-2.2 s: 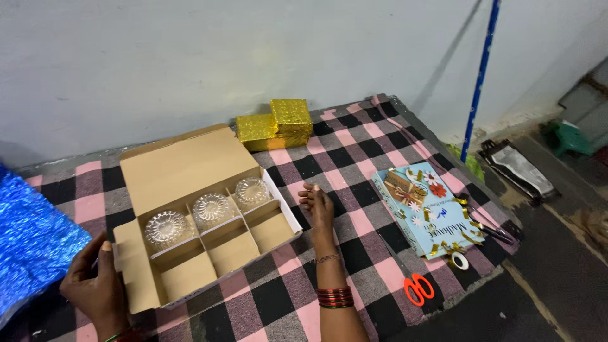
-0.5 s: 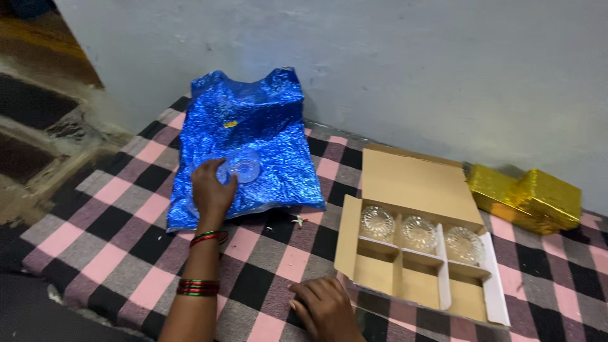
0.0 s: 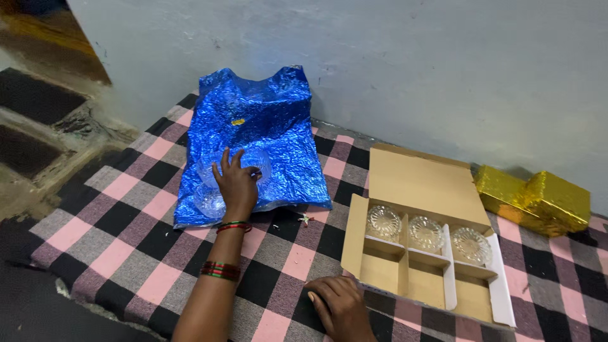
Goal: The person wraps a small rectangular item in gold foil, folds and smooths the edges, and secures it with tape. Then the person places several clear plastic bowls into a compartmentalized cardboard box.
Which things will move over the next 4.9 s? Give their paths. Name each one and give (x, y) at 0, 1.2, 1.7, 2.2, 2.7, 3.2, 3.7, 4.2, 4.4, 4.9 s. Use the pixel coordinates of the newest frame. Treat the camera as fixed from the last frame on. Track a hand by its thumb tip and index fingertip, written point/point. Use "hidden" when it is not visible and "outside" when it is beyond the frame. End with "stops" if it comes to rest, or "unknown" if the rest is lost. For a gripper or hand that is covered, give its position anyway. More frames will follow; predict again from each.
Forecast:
clear ribbed bowl: (255, 167) (388, 251) (383, 260) (382, 262) (378, 264) (384, 271) stops
left hand: (259, 176)/(259, 173) (370, 227)/(368, 223) (351, 212)/(342, 197) (349, 220)/(343, 206) (352, 220)/(347, 209) (347, 225)/(359, 211) (374, 254)/(371, 219) (369, 242)/(378, 217) (330, 211)/(337, 202) (235, 204)/(226, 195)
right hand: (311, 295)/(310, 288) (374, 272)/(415, 240) (372, 281)/(398, 238) (372, 285)/(399, 240) (368, 282)/(389, 244) (424, 260)/(424, 250) (407, 261)/(407, 251) (369, 270)/(379, 251) (372, 270)/(378, 255) (375, 269)/(379, 255)

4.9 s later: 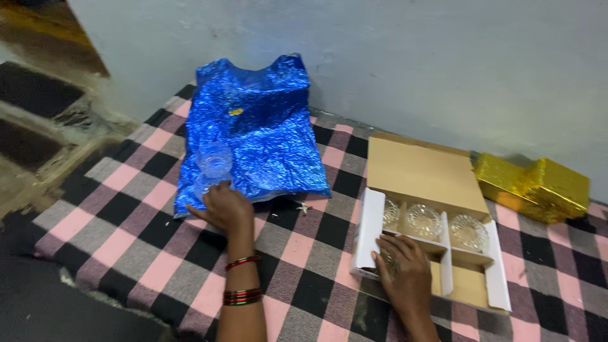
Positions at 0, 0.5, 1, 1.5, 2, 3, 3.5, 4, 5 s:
clear ribbed bowl: (211, 188) (334, 175) (413, 235) (447, 256) (433, 265) (425, 270) stops
clear ribbed bowl: (215, 159) (215, 159) (215, 159) (215, 159) (215, 159) (215, 159) (215, 159) (214, 162) (411, 239)
left hand: (237, 192)/(228, 184) (317, 186)/(321, 178) (384, 234)/(389, 224) (378, 242)/(374, 211) (377, 244)/(373, 211) (370, 228)/(372, 214) (251, 175)/(239, 161) (230, 177)/(225, 168) (387, 235)/(396, 221)
right hand: (376, 255)/(380, 241) (381, 252)/(405, 227) (386, 255)/(437, 228) (429, 277)/(458, 233) (419, 289)/(436, 240) (370, 274)/(383, 240) (357, 273)/(364, 246) (354, 273)/(361, 245) (394, 255)/(440, 230)

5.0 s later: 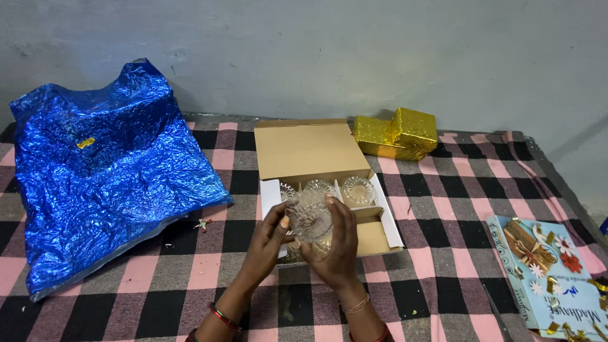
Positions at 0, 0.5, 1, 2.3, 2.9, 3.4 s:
clear ribbed bowl: (309, 218) (383, 219) (372, 232) (369, 242) stops
left hand: (290, 222)/(296, 204) (317, 261)/(317, 232) (318, 259)/(314, 238) (288, 227)/(281, 207) (270, 202)/(255, 184) (270, 199)/(256, 180)
right hand: (300, 238)/(330, 200) (377, 235)/(394, 198) (365, 249)/(377, 208) (392, 219)/(390, 215) (406, 183)/(382, 178) (397, 181)/(372, 172)

